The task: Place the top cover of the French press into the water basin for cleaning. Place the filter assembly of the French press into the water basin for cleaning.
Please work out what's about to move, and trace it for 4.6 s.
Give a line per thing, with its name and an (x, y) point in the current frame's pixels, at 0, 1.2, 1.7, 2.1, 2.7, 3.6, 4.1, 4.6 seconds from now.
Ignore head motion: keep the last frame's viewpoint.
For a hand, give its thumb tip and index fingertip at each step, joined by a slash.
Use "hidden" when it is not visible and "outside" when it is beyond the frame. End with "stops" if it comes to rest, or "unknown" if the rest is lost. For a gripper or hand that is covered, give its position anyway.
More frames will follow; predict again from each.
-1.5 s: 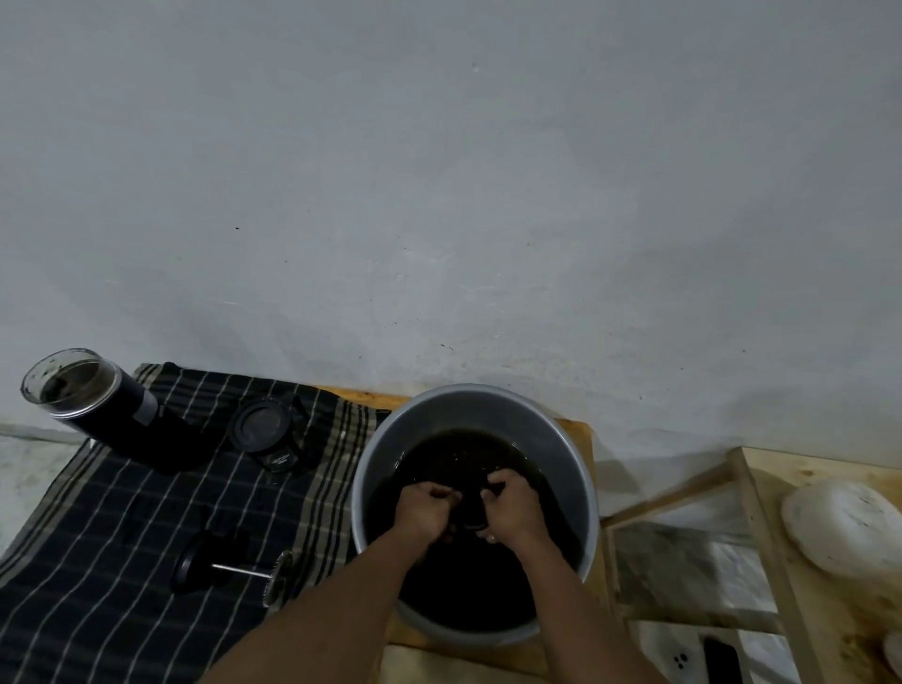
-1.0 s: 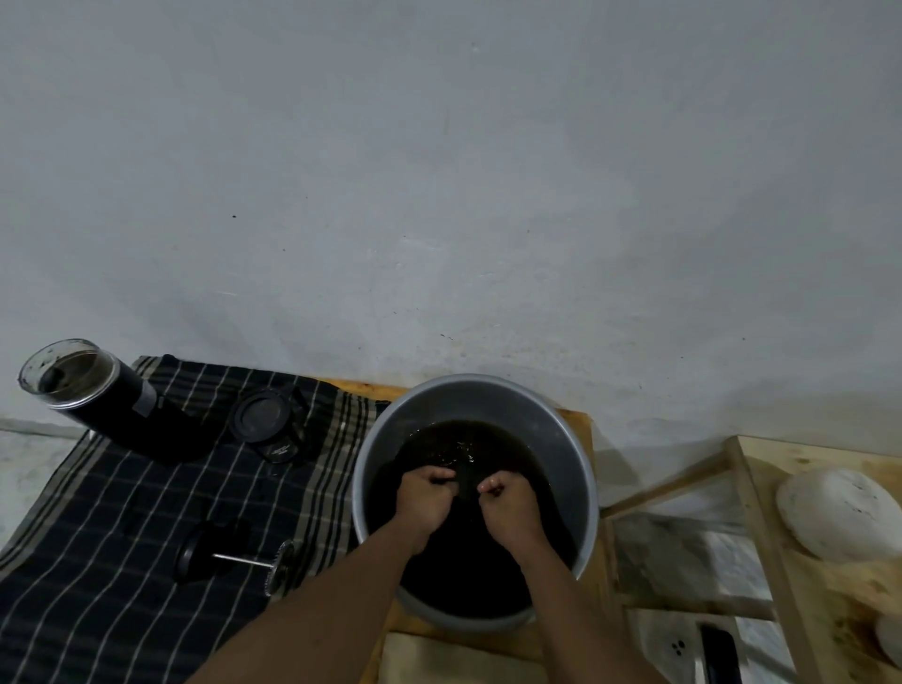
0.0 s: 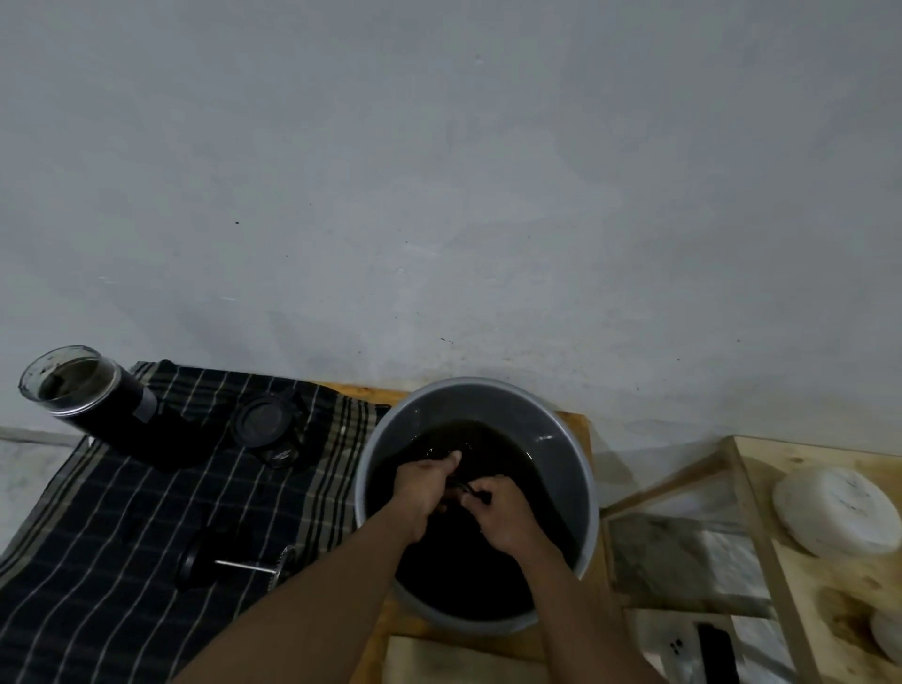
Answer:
small round black lid: (461, 492) (466, 464) (467, 469) (467, 468) (420, 434) (174, 519) stops
dark cup with white base: (169, 443) (169, 443) (169, 443) (169, 443) (169, 443) (169, 443) (162, 453) (153, 466)
glass carafe with black sleeve: (99, 401) (99, 401) (99, 401) (99, 401) (99, 401) (99, 401) (98, 396) (68, 377)
left hand: (457, 458)/(460, 469) (447, 463)/(453, 461) (446, 464)/(450, 460) (446, 462)/(453, 464) (399, 432)/(392, 425) (153, 537)/(167, 521) (146, 427)/(111, 387) (116, 389)/(118, 377)
right hand: (461, 495)/(455, 498) (483, 465)/(476, 465) (490, 464)/(481, 456) (484, 466)/(475, 464) (436, 433)/(438, 427) (191, 506)/(183, 513) (161, 473)/(167, 438) (78, 499)/(111, 457)

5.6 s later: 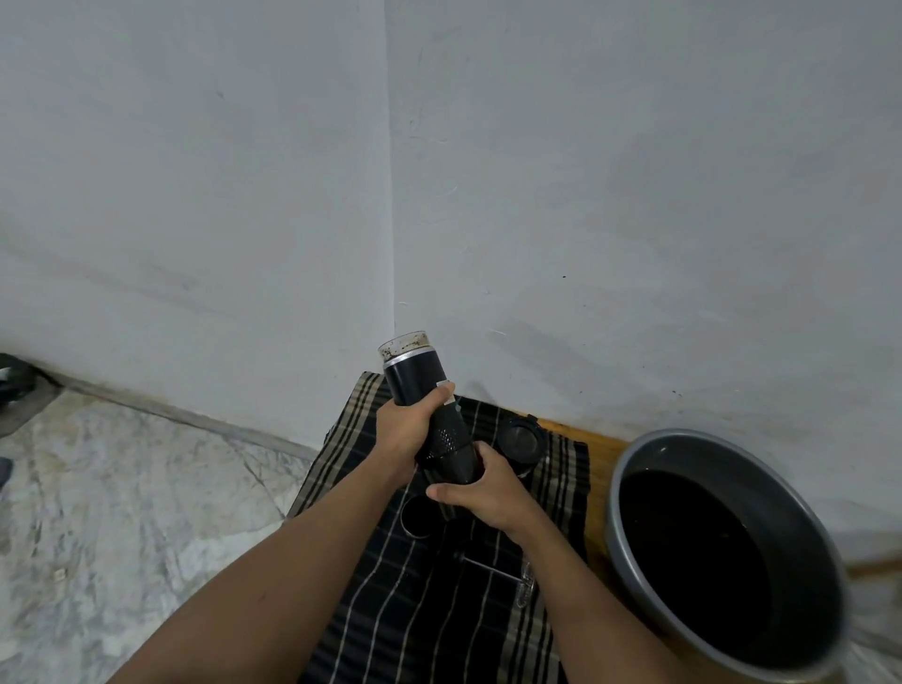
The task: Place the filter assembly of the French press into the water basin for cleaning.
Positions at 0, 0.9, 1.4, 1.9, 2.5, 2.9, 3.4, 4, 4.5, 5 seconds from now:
dark cup with white base: (457, 470) (469, 485) (466, 480) (493, 462) (673, 523) (679, 544) (699, 540) (698, 510) (679, 506) (690, 523)
glass carafe with black sleeve: (421, 391) (375, 422) (378, 436) stops
left hand: (455, 387)/(442, 392) (417, 441)/(371, 417) (408, 467)/(373, 433) (502, 511)/(462, 449) (664, 553)/(668, 493) (676, 569)/(675, 513) (717, 522)/(706, 541) (681, 485)/(708, 534) (717, 486)/(674, 483) (697, 482)/(663, 485)
right hand: (427, 492)/(449, 456) (439, 520)/(468, 460) (438, 511)/(466, 455) (482, 474)/(518, 436) (756, 504)/(713, 525) (778, 515)/(737, 538) (759, 510)/(736, 515) (717, 516)/(716, 491) (736, 495)/(714, 542) (734, 502)/(718, 510)

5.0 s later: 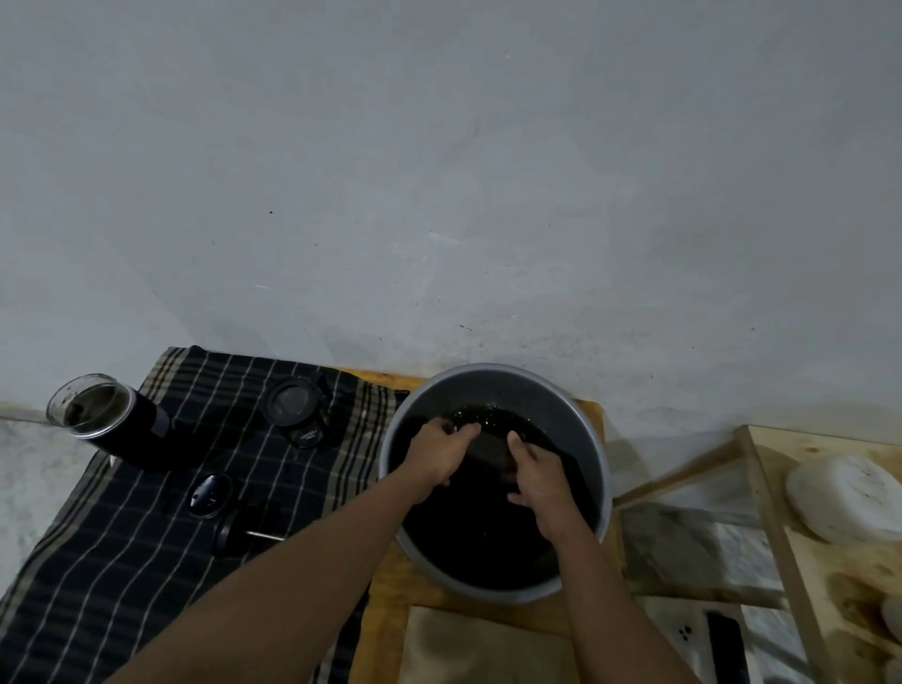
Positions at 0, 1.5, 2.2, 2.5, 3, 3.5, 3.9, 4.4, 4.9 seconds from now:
dark cup with white base: (486, 457) (484, 465) (478, 431) (484, 425) (484, 424) (485, 433) (492, 431) (370, 418) (60, 535)
left hand: (476, 418)/(459, 424) (471, 434)/(483, 457) (479, 412)/(449, 390) (487, 413)/(470, 400) (508, 440)/(483, 412) (509, 452)/(482, 413) (511, 453)/(485, 411) (340, 398)/(352, 402) (24, 525)/(34, 522)
right hand: (510, 432)/(497, 441) (508, 415)/(493, 430) (507, 427)/(496, 421) (471, 453)/(493, 408) (469, 456)/(492, 409) (474, 462)/(490, 417) (488, 465)/(499, 413) (377, 395)/(372, 400) (44, 562)/(88, 508)

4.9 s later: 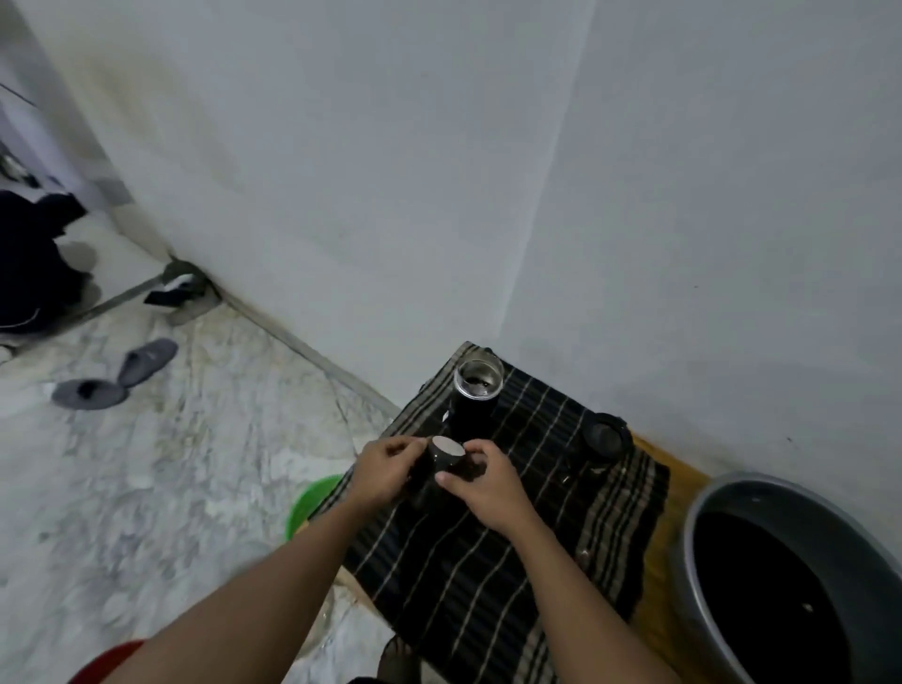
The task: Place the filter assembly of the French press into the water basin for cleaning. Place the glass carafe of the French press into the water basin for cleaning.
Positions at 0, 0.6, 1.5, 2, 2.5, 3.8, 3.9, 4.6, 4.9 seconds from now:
dark cup with white base: (445, 463) (415, 473) (423, 474) stops
glass carafe with black sleeve: (475, 395) (475, 395) (525, 369) (817, 466) (809, 586) (780, 599) (778, 597) (814, 606) (810, 599)
left hand: (422, 443)/(432, 444) (399, 456)/(399, 453) (518, 408)/(500, 343) (784, 509)/(783, 419) (796, 626)/(771, 546) (739, 617)/(739, 548) (737, 617)/(738, 549) (819, 639)/(762, 578) (811, 600)/(772, 597)
right hand: (437, 478)/(457, 451) (425, 491)/(433, 459) (516, 359)/(548, 358) (859, 458)/(856, 460) (852, 575)/(805, 596) (851, 555)/(807, 577) (838, 563)/(800, 577) (845, 564)/(842, 578) (852, 568)/(823, 570)

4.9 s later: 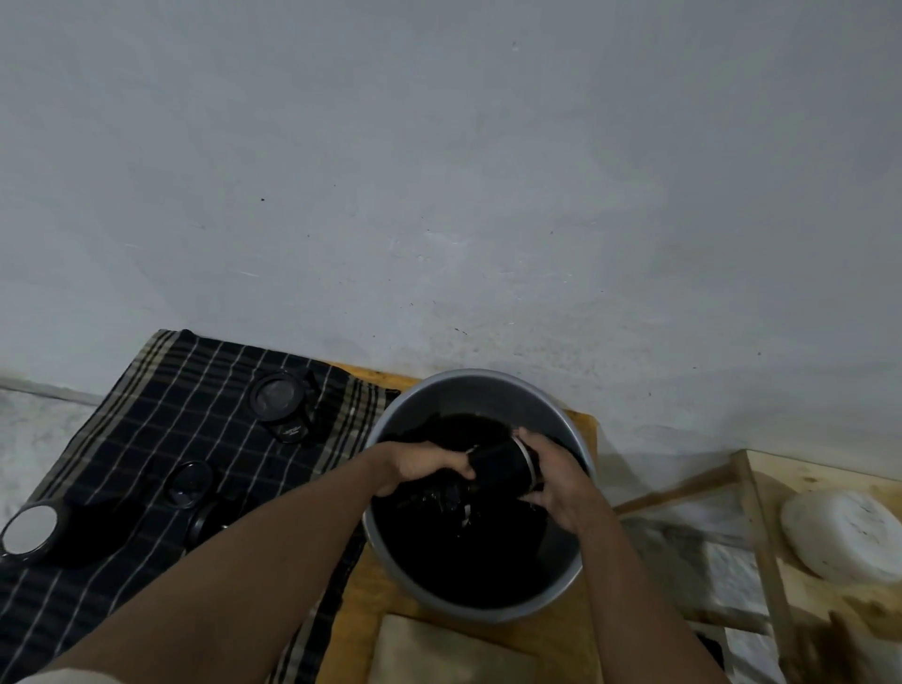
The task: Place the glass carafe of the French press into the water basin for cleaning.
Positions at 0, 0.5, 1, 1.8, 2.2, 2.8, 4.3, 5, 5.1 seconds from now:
left hand: (476, 479)/(463, 484) (476, 494)/(459, 464) (438, 511)/(454, 450) (466, 522)/(464, 461) (473, 452)/(461, 472) (462, 468)/(451, 468) (426, 510)/(449, 429) (431, 504)/(445, 438) (429, 513)/(444, 443)
right hand: (519, 429)/(508, 437) (520, 442)/(507, 449) (528, 458)/(520, 473) (521, 420)/(527, 429) (537, 434)/(523, 451) (520, 443)/(501, 456) (548, 457)/(527, 465) (528, 438)/(505, 457) (523, 447)/(505, 450)

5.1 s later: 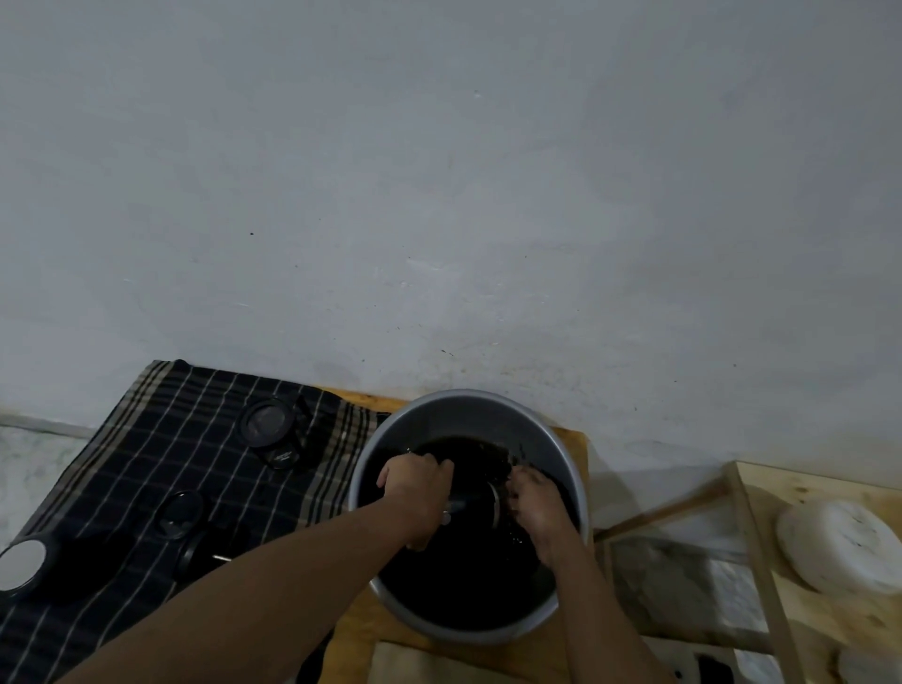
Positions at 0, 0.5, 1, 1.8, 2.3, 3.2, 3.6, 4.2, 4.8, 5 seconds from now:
glass carafe with black sleeve: (474, 503) (481, 460) (477, 469) (466, 459) (382, 413) (118, 357) (86, 349) (90, 357) (99, 350) (102, 353)
left hand: (419, 536)/(434, 464) (471, 477)/(440, 431) (488, 472)/(462, 409) (465, 470)/(436, 408) (388, 470)/(401, 436) (144, 342)/(132, 323) (101, 328)/(95, 314) (98, 339)/(95, 321) (111, 348)/(94, 315) (116, 351)/(99, 318)
right hand: (512, 466)/(495, 469) (485, 497)/(496, 456) (443, 507)/(472, 466) (453, 498)/(482, 441) (427, 435)/(439, 400) (98, 464)/(126, 422) (61, 456)/(146, 399) (63, 461)/(141, 404) (80, 458)/(155, 403) (75, 462)/(155, 404)

